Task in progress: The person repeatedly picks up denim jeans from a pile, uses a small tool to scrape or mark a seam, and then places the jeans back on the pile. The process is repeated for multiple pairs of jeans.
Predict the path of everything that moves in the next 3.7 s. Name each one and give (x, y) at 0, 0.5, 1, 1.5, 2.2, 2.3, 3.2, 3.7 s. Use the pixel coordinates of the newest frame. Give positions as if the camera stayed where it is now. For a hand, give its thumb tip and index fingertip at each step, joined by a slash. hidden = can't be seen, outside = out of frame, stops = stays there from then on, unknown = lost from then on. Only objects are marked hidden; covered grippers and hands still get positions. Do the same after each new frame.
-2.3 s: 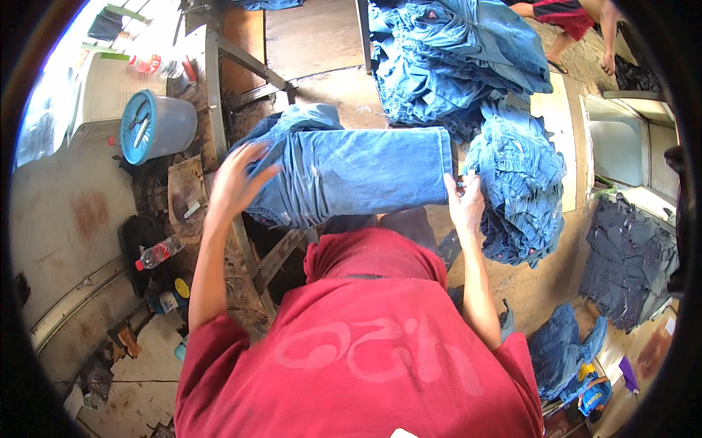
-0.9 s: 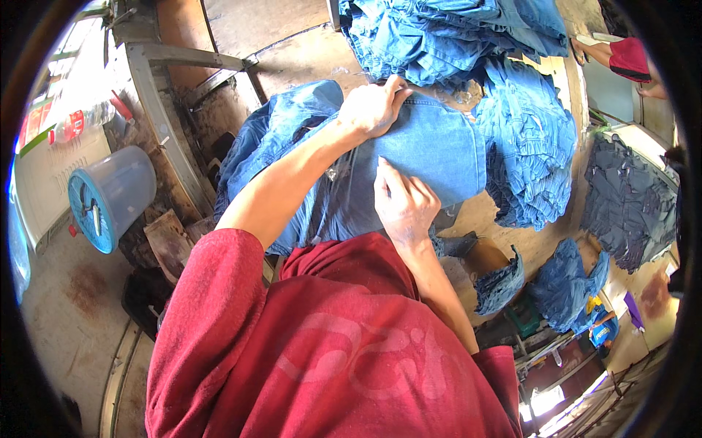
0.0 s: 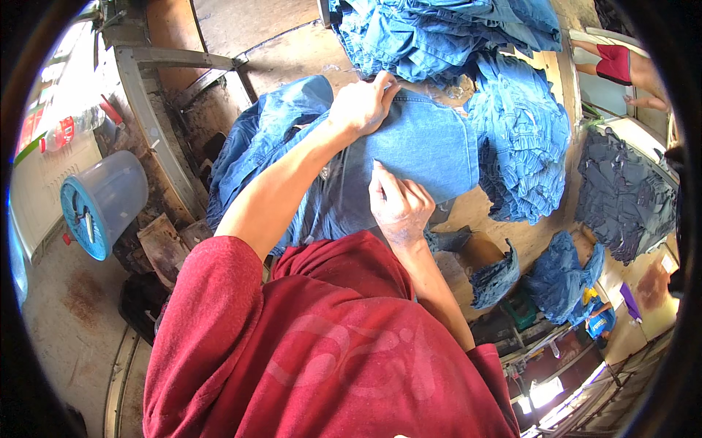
small white scraping tool: (377, 165) (385, 183) (381, 178) (384, 180) (386, 185) (386, 189) (387, 190) (390, 195)
right hand: (380, 173)/(378, 164) (388, 195)/(387, 185) (386, 193)/(382, 183) (388, 190)/(386, 180) (389, 195)/(388, 186) (390, 204)/(388, 195) stops

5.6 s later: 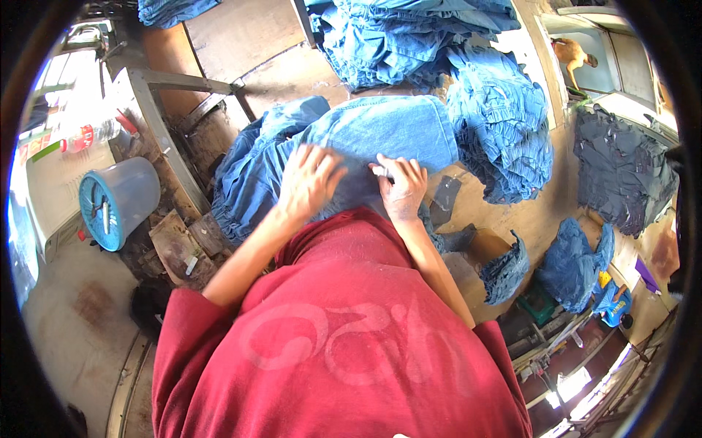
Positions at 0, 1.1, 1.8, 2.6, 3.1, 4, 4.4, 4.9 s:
blue denim jeans: (335, 145) (337, 159) (317, 161) (319, 169) (316, 172) (316, 173) (318, 169) (319, 174)
small white scraping tool: (380, 170) (402, 151) (397, 153) (388, 175) (389, 176) (395, 181) (396, 175) (403, 184)
left hand: (348, 167)/(345, 156) (336, 179)/(332, 172) (365, 192)/(367, 176) (369, 183)/(367, 183) (372, 178)/(370, 185) (351, 174)/(357, 182) (371, 178)/(369, 189) (366, 185)/(367, 196)
right hand: (375, 168)/(380, 159) (379, 152)/(381, 153) (379, 161)/(378, 160) (378, 181)/(382, 184) (379, 182)/(384, 185) (380, 184)/(379, 183) (380, 175)/(387, 182) (389, 181)/(391, 182)

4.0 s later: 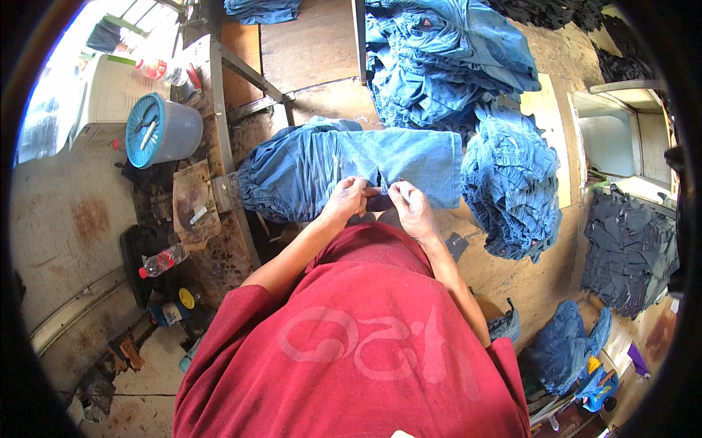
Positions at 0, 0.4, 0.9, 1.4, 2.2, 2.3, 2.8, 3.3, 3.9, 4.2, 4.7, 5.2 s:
left hand: (366, 176)/(370, 186) (383, 182)/(379, 194) (377, 187)/(376, 198) (377, 191)/(375, 196) (376, 189)/(374, 198) (379, 192)/(376, 198) (371, 186)/(371, 195) (377, 191)/(376, 194) (380, 192)/(376, 198) (378, 193)/(375, 200) (377, 193)/(373, 197) (380, 192)/(377, 194)

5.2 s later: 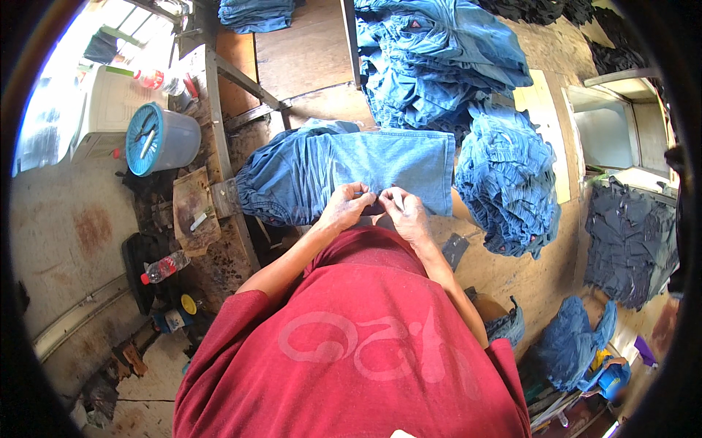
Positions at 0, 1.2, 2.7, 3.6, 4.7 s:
blue denim jeans: (333, 169) (345, 157) (342, 161) (333, 170) (582, 41)
small white scraping tool: (398, 200) (389, 182) (376, 198) (467, 199) hidden
left hand: (375, 193)/(373, 195) (350, 203)/(367, 163) (348, 210)/(375, 170) (235, 126)/(237, 119) outside
right hand: (380, 199)/(381, 202) (395, 183)/(397, 189) (376, 211)/(379, 209) (456, 189)/(460, 198) unknown

